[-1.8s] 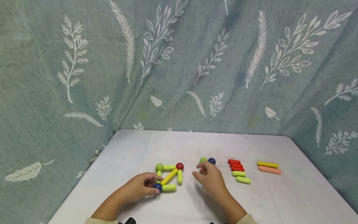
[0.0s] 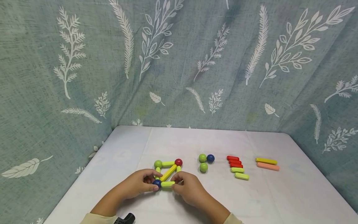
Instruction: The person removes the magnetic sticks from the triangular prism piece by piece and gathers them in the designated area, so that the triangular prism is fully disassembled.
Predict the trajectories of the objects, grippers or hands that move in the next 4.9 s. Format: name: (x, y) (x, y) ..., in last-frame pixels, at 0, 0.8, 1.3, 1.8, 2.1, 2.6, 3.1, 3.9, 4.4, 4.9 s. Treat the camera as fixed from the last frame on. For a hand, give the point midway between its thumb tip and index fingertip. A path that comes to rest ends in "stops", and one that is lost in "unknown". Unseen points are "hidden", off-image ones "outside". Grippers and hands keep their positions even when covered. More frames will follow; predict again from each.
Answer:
short lime magnetic stick: (168, 184) (169, 186) (169, 189) (170, 189) (173, 187) (190, 177) (213, 175) (238, 176) (242, 179) (240, 179)
right hand: (165, 185) (164, 187) (165, 189) (166, 189) (170, 187) (186, 178) (209, 175) (234, 177) (238, 179) (236, 179)

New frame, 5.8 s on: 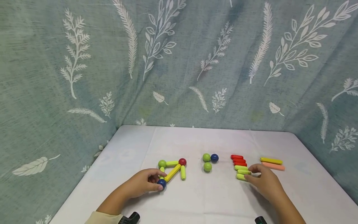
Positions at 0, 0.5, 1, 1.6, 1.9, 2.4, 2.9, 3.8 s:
short lime magnetic stick: (183, 172) (183, 172) (183, 172) (183, 172) (183, 171) (184, 170) (189, 167) (188, 166)
right hand: (238, 173) (219, 172) (194, 175) (177, 169) (175, 172) (177, 173) (182, 167) (180, 166)

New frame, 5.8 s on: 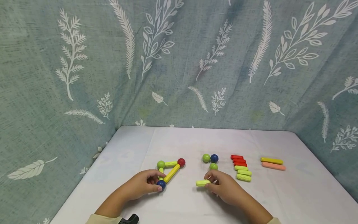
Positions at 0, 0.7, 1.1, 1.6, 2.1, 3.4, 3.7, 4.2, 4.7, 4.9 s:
short lime magnetic stick: (203, 183) (222, 185) (237, 184) (244, 182) stops
right hand: (197, 183) (217, 185) (231, 184) (240, 184) (240, 180) (172, 175) (163, 175) (158, 181) stops

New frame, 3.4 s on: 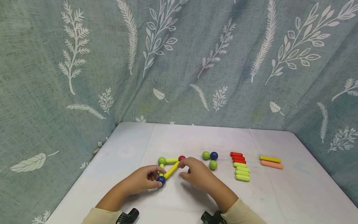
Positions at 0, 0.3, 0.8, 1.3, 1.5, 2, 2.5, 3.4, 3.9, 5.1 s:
long yellow magnetic stick: (171, 170) (171, 170) (170, 171) (170, 171) (170, 172) (175, 176) (184, 165) (185, 165) (197, 163) (253, 165)
right hand: (172, 172) (163, 171) (159, 176) (159, 177) (159, 178) (164, 180) (177, 167) (180, 166) (194, 164) (249, 164)

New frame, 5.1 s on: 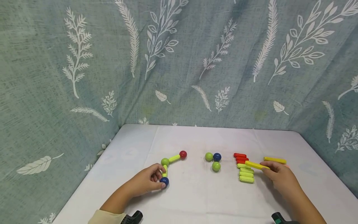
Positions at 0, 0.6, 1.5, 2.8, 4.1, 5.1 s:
long yellow magnetic stick: (257, 166) (269, 171) (277, 171) stops
red magnetic ball: (183, 154) (183, 154) (183, 154) (194, 172) (194, 173) (198, 168)
magnetic assembly of blue ball, green ball and lime sticks: (165, 165) (165, 165) (165, 165) (173, 167) stops
right hand: (253, 165) (265, 169) (278, 171) (194, 178) (183, 174) (189, 168)

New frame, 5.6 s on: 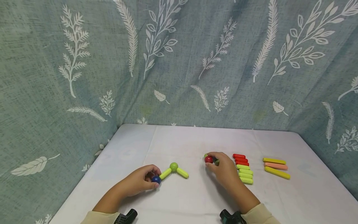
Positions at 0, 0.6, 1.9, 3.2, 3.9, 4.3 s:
right hand: (199, 160) (202, 163) (188, 169) (177, 173) (180, 168) (180, 171)

